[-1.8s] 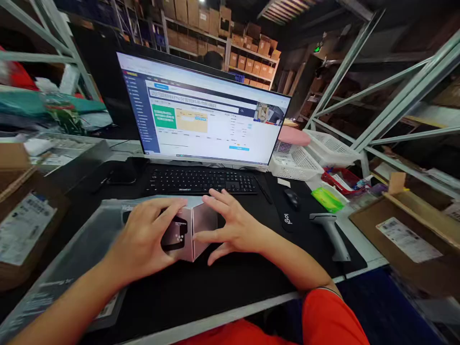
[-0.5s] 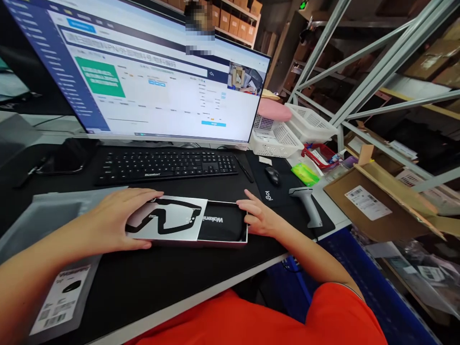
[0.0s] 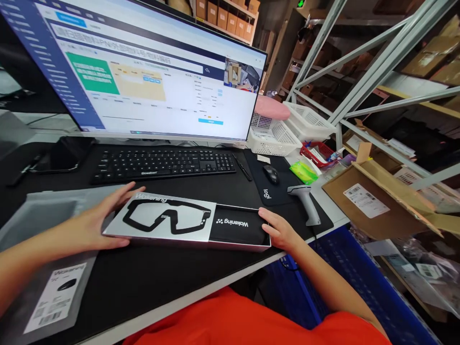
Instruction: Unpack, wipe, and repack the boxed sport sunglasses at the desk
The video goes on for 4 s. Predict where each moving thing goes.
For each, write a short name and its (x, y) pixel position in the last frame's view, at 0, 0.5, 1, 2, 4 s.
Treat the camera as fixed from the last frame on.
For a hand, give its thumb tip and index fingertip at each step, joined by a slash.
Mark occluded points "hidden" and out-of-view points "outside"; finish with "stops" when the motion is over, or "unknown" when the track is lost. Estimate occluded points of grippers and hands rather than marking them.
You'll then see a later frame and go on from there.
silver sunglasses box sleeve: (160, 219) (70, 201) (66, 199) (79, 189) (79, 189)
silver inner box tray: (239, 228) (250, 218) (218, 204) (214, 196) (183, 247)
black zippered glasses case: (239, 225) (251, 196) hidden hidden (206, 196)
left hand: (132, 231)/(135, 186) (36, 228)/(1, 177) (85, 218)/(24, 150) (8, 222)/outside (135, 282)/(158, 278)
right hand: (263, 231)/(257, 232) (266, 234)/(276, 209) (241, 198)/(236, 198) (232, 210)/(230, 174) (231, 203)/(214, 185)

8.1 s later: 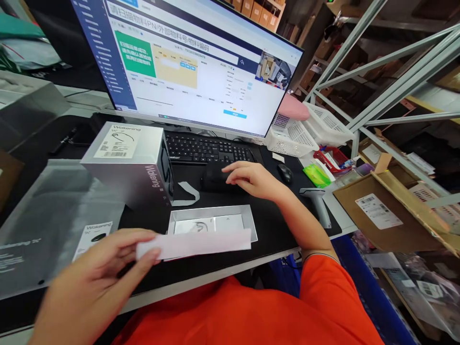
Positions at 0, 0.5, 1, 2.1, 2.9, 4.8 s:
silver inner box tray: (213, 224) (213, 231) (230, 214) (244, 165) stops
black zippered glasses case: (223, 178) (222, 176) (243, 164) (235, 143) (248, 183) (235, 133)
white folded leaflet: hidden (210, 234) (230, 217) stops
right hand: (234, 184)/(225, 191) (228, 179)/(217, 168) (254, 183)/(254, 150) (244, 167)/(260, 137) (271, 162)/(256, 145) (269, 162)/(277, 175)

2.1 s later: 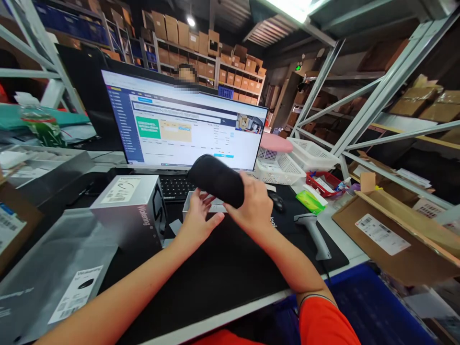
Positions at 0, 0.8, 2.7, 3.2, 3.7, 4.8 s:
black zippered glasses case: (216, 180) (226, 211) (209, 173) (214, 189) (211, 213) (185, 233)
left hand: (220, 207)/(207, 185) (202, 223)/(222, 188) unknown
right hand: (227, 200)/(237, 173) (241, 193)/(225, 181) (239, 193)/(250, 204) (231, 202)/(250, 211) (220, 193)/(238, 202) (202, 221)/(197, 228)

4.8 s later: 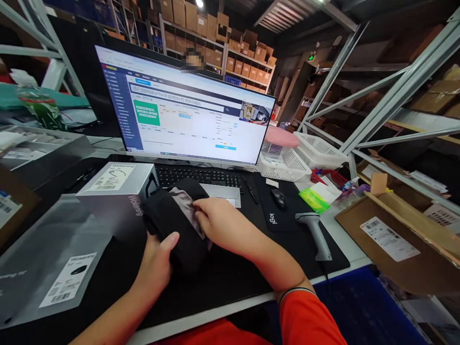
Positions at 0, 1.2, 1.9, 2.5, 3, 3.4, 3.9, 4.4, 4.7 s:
black zippered glasses case: (176, 228) (180, 244) (201, 225) (201, 225) (201, 225) (201, 225) (201, 225) (201, 225) (207, 227)
gray drawstring cloth pouch: (187, 207) (198, 213) (248, 173) (243, 182) (239, 181) (239, 181) (241, 174) (236, 178) (231, 181)
small cleaning cloth packet: hidden hidden hidden (211, 247) (198, 221) (192, 229) (204, 221) (204, 223) hidden
left hand: (175, 230)/(171, 217) (187, 251)/(172, 265) (202, 270)/(197, 262) (202, 255)/(220, 235) (194, 209)/(195, 215) (201, 233)/(195, 222) (203, 219)/(196, 226) (202, 218)/(194, 224) (208, 221)/(217, 215)
right hand: (196, 216)/(191, 223) (195, 209)/(194, 201) (250, 158)/(250, 157) (245, 176)/(245, 177) (243, 176)/(243, 179) (241, 177)/(241, 178) (242, 167)/(240, 165) (239, 171)/(237, 172) (233, 175)/(229, 174)

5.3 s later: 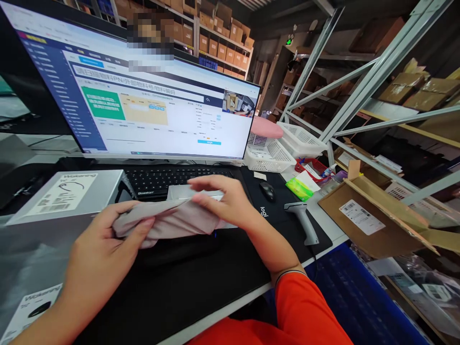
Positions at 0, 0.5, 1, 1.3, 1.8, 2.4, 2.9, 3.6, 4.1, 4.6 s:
gray drawstring cloth pouch: (169, 218) (132, 246) (108, 276) (104, 277) (102, 273) (102, 275) (76, 287) (36, 305) (22, 318) outside
black sport sunglasses: hidden hidden hidden hidden hidden (179, 239) (180, 238) (183, 211) (184, 204) (186, 198)
left hand: (148, 218)/(139, 209) (88, 253)/(89, 239) (59, 293)/(75, 274) (52, 290)/(72, 275) (59, 283)/(74, 275) (55, 291)/(70, 267) unknown
right hand: (193, 197)/(188, 188) (199, 225)/(193, 224) (169, 247)/(164, 244) (176, 233)/(173, 240) (170, 220)/(177, 222) (153, 258)/(149, 250) (176, 236)/(176, 233) (208, 194)/(208, 197) (213, 186)/(212, 189) (203, 187)/(205, 195)

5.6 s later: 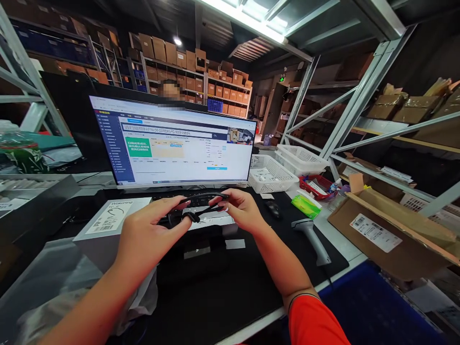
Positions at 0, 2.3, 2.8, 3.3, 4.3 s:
black sport sunglasses: (194, 210) (189, 202) (182, 199) (178, 197) (188, 195)
white wiping tissue: hidden (318, 175) (210, 212) (178, 220) (186, 214)
left hand: (183, 214)/(184, 200) (186, 208)/(181, 192) (186, 210)/(178, 183) (179, 216)/(171, 185) (184, 218)/(178, 192)
right hand: (214, 203)/(212, 203) (327, 169)/(326, 168) (216, 200)/(214, 197) (170, 225)/(183, 220) (168, 216)/(206, 231)

